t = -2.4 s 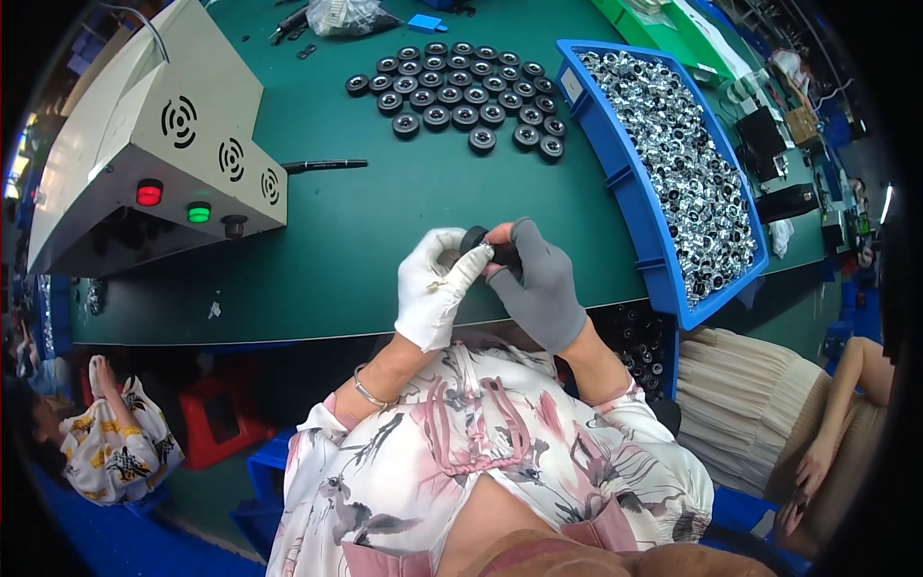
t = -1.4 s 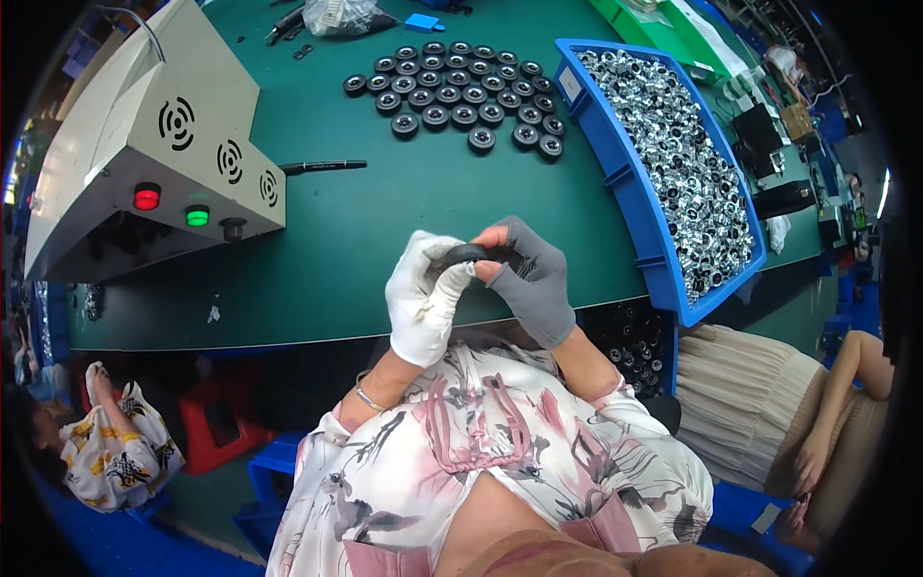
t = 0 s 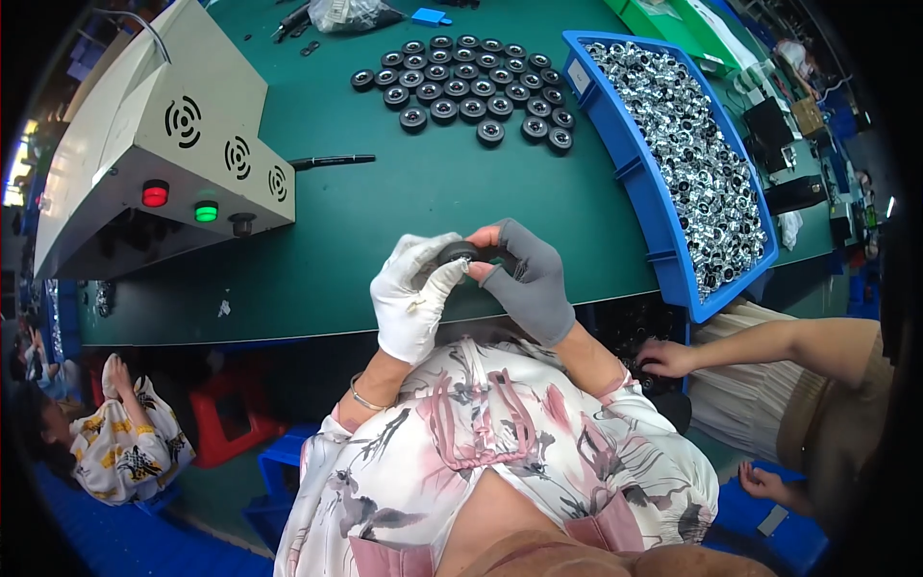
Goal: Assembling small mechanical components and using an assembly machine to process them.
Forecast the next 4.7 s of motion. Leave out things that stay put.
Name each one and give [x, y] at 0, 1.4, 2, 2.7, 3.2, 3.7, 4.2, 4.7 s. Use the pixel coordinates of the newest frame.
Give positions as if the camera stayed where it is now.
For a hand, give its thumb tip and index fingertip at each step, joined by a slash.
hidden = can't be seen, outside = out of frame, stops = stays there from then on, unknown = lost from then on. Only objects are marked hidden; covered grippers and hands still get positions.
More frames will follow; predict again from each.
left hand: [467, 267]/[457, 245] [462, 244]/[463, 234] [457, 250]/[445, 229] [459, 248]/[451, 229] [462, 254]/[445, 216] [455, 252]/[453, 218] [460, 245]/[462, 224] [440, 237]/[474, 230]
right hand: [473, 272]/[473, 247] [481, 260]/[484, 235] [475, 255]/[467, 235] [474, 252]/[462, 227] [478, 241]/[466, 226] [474, 274]/[463, 227] [469, 269]/[470, 224] [465, 271]/[471, 231]

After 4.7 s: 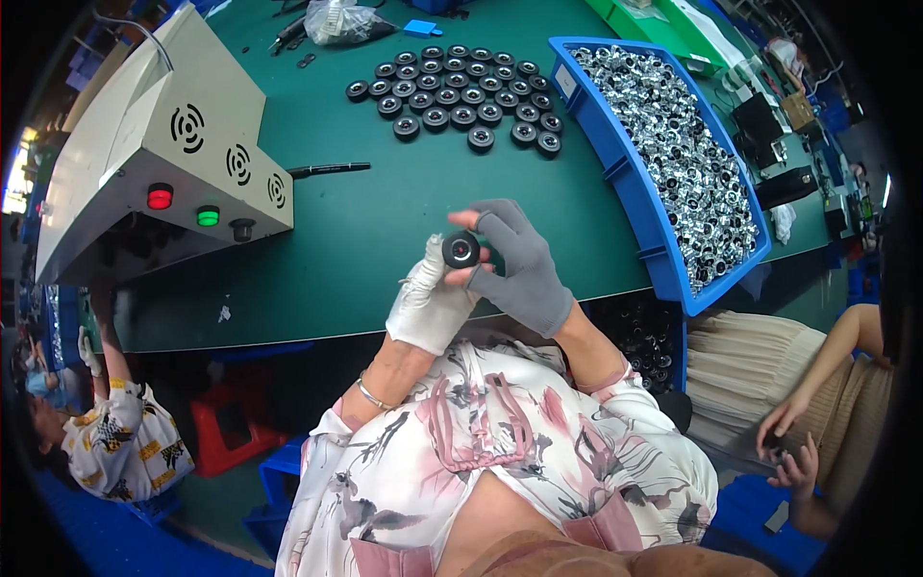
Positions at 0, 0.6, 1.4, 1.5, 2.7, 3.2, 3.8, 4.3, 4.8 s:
black toy wheel with chrome hub: [461, 250] [503, 191] [542, 148] stops
black rubber tire: hidden hidden hidden hidden [303, 245] [387, 231] [418, 237] [432, 238] [429, 239]
chrome wheel hub: hidden hidden hidden hidden hidden hidden [665, 192] [496, 236] [489, 247]
left hand: [432, 239]/[466, 232] [448, 247]/[452, 227] [200, 203]/[195, 187] [203, 205]/[200, 189] [287, 265]/[297, 246] [366, 243]/[380, 241] [395, 247]/[418, 233] [411, 248]/[434, 234] [441, 256]/[411, 223]
right hand: [457, 271]/[462, 233] [499, 211]/[500, 178] [506, 116]/[509, 94] [545, 112]/[550, 91] [685, 161]/[681, 149] [691, 164]/[687, 146] [672, 204]/[669, 184] [495, 250]/[494, 223] [488, 255]/[484, 235]

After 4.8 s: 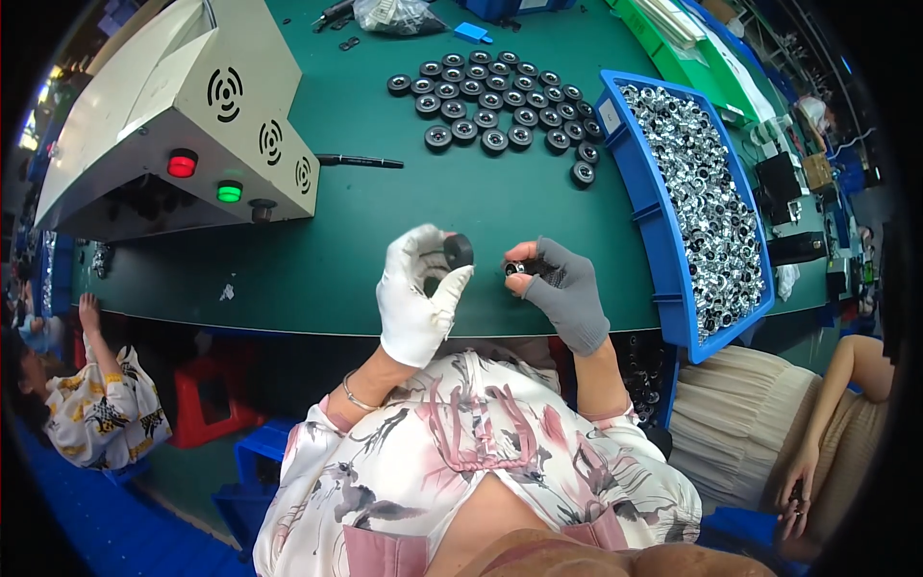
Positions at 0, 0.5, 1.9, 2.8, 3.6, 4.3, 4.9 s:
black rubber tire: [457, 251] [470, 261] [483, 255] [477, 259] [464, 257] [444, 247] [450, 250]
chrome wheel hub: [515, 268] hidden [486, 256] [480, 266] [468, 265] hidden hidden
left hand: [467, 270]/[441, 232] [483, 283]/[433, 211] [471, 254]/[488, 248] [488, 273]/[476, 243] [480, 273]/[469, 247] [453, 254]/[442, 231] [462, 263]/[453, 237]
right hand: [513, 277]/[511, 255] [495, 267]/[478, 263] [501, 268]/[503, 246] [495, 279]/[489, 246] [487, 263]/[482, 247] [466, 267]/[460, 234] [477, 262]/[468, 232]

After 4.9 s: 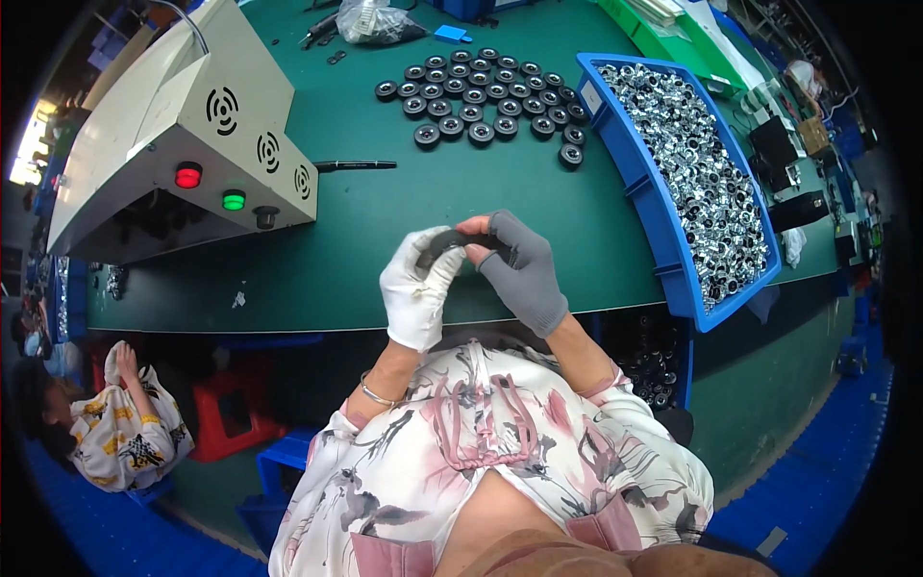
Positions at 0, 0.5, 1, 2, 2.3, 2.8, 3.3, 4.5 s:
black rubber tire: [446, 241] [447, 242] [457, 240] [453, 238] [456, 238] [501, 239] [518, 248] [508, 244]
left hand: [459, 252]/[448, 228] [458, 250]/[452, 233] [464, 249]/[454, 227] [462, 246]/[454, 224] [463, 243]/[453, 219] [486, 244]/[483, 222] [500, 249]/[494, 220] [482, 242]/[499, 232]
right hand: [473, 249]/[462, 222] [476, 252]/[463, 231] [484, 243]/[469, 220] [481, 246]/[468, 221] [483, 248]/[471, 221] [522, 233]/[502, 223] [525, 264]/[528, 223] [506, 266]/[515, 226]

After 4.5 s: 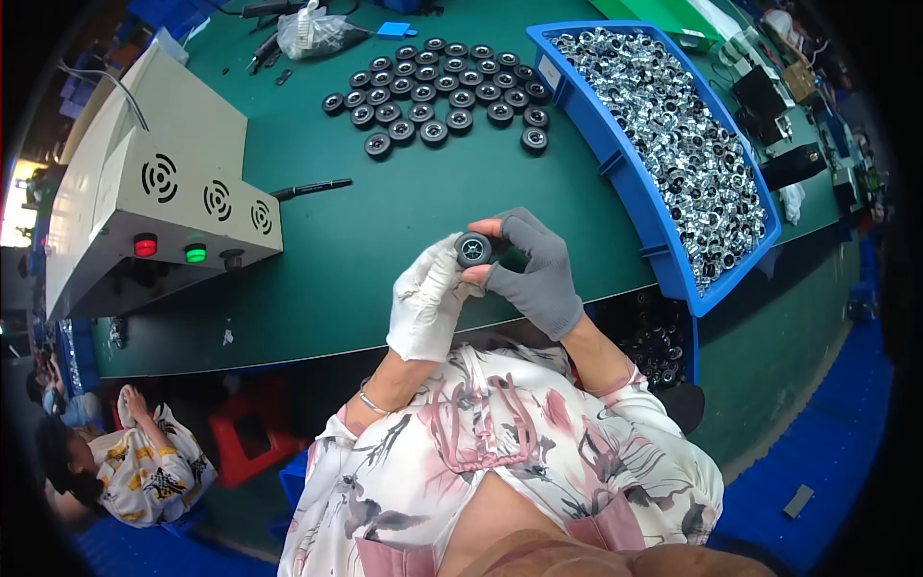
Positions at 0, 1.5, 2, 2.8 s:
left hand: [443, 252]/[463, 236] [494, 265]/[470, 227] [488, 272]/[461, 238] [399, 292]/[370, 257]
right hand: [471, 273]/[476, 230] [506, 249]/[481, 248] [520, 225]/[498, 222] [492, 149]/[492, 121]

